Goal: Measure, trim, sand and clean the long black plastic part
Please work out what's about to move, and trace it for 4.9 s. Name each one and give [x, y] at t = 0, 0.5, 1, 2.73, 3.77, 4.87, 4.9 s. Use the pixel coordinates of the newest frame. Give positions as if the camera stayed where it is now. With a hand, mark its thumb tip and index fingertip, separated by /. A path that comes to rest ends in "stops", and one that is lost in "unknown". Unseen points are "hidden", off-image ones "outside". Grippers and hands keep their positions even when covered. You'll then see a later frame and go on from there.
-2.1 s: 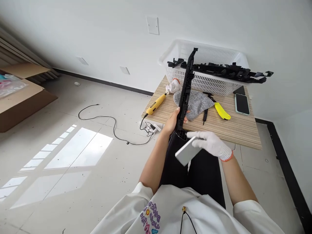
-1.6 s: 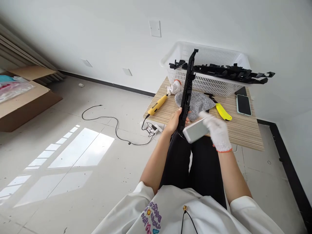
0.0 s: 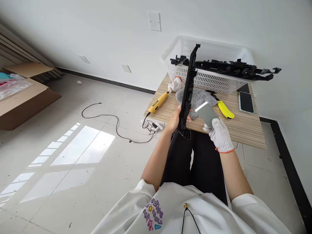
long black plastic part: [188, 90] [188, 90] [188, 90] [192, 92] [200, 88] [200, 91] [200, 91]
white and gray sanding block: [207, 114] [212, 107] [194, 111] [236, 111] stops
yellow rotary tool: [158, 103] [158, 103] [158, 103] [158, 103] [158, 103] [192, 71] [192, 69]
left hand: [180, 104]/[191, 111] [182, 105]/[191, 110] [180, 104]/[190, 112] [190, 110]/[189, 111] [161, 101]/[150, 87] [190, 80]/[190, 68] [190, 78]/[191, 65]
right hand: [212, 117]/[209, 120] [216, 116]/[217, 109] [206, 109]/[206, 107] [191, 110]/[190, 107] [195, 109]/[195, 108] stops

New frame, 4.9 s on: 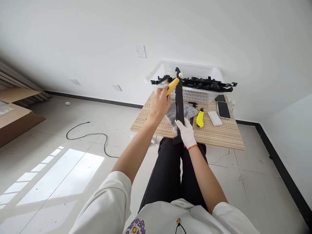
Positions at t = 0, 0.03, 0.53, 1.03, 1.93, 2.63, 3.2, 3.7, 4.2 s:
yellow rotary tool: [170, 88] [170, 87] [169, 81] [169, 87] [168, 100] [167, 107] [167, 112] stops
left hand: [169, 96]/[168, 86] [169, 94]/[169, 84] [168, 89]/[168, 79] [168, 94]/[168, 84] [165, 108]/[166, 97] [163, 115]/[164, 105] [163, 120]/[164, 108] stops

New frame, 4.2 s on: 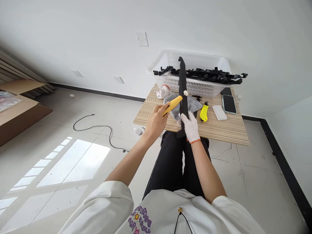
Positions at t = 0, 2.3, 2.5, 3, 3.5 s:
yellow rotary tool: [171, 105] [160, 151] [158, 138] [166, 113] [156, 117]
left hand: [167, 113]/[168, 103] [157, 158]/[159, 148] [156, 145]/[155, 136] [165, 120]/[165, 111] [156, 123]/[154, 116]
right hand: [182, 113]/[181, 114] [188, 113]/[185, 110] stops

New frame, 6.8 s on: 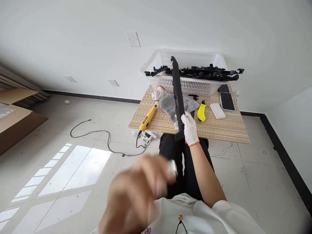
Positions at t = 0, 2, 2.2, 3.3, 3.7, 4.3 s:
gray cloth: [175, 105] [175, 63] [183, 67] [178, 78] [179, 72] [182, 61]
left hand: [152, 193]/[160, 188] [171, 35]/[172, 46] [185, 68]/[179, 62] [179, 67]/[173, 61] unknown
right hand: [182, 114]/[180, 111] [174, 122]/[173, 113] [176, 121]/[177, 111] [175, 120]/[174, 114] [169, 127]/[175, 112] [173, 130]/[171, 128]

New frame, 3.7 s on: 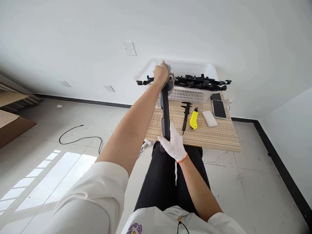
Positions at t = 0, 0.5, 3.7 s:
long black plastic part: [165, 108] [167, 106] [172, 109]
gray cloth: [172, 81] [173, 72] [174, 122]
right hand: [160, 136]/[167, 120] [164, 138]/[163, 137] [176, 130]/[168, 135]

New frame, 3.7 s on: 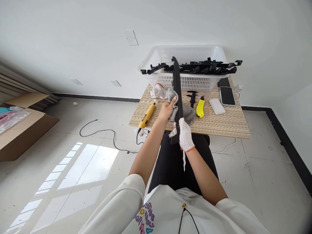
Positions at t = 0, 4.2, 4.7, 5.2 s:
gray cloth: [180, 110] [169, 110] [173, 100] [171, 116]
left hand: [178, 96]/[179, 104] [177, 111]/[177, 100] [180, 107]/[178, 94] [180, 127]/[179, 119]
right hand: [182, 118]/[174, 123] [183, 116]/[172, 113] [185, 116]/[176, 112] [188, 116]/[174, 113]

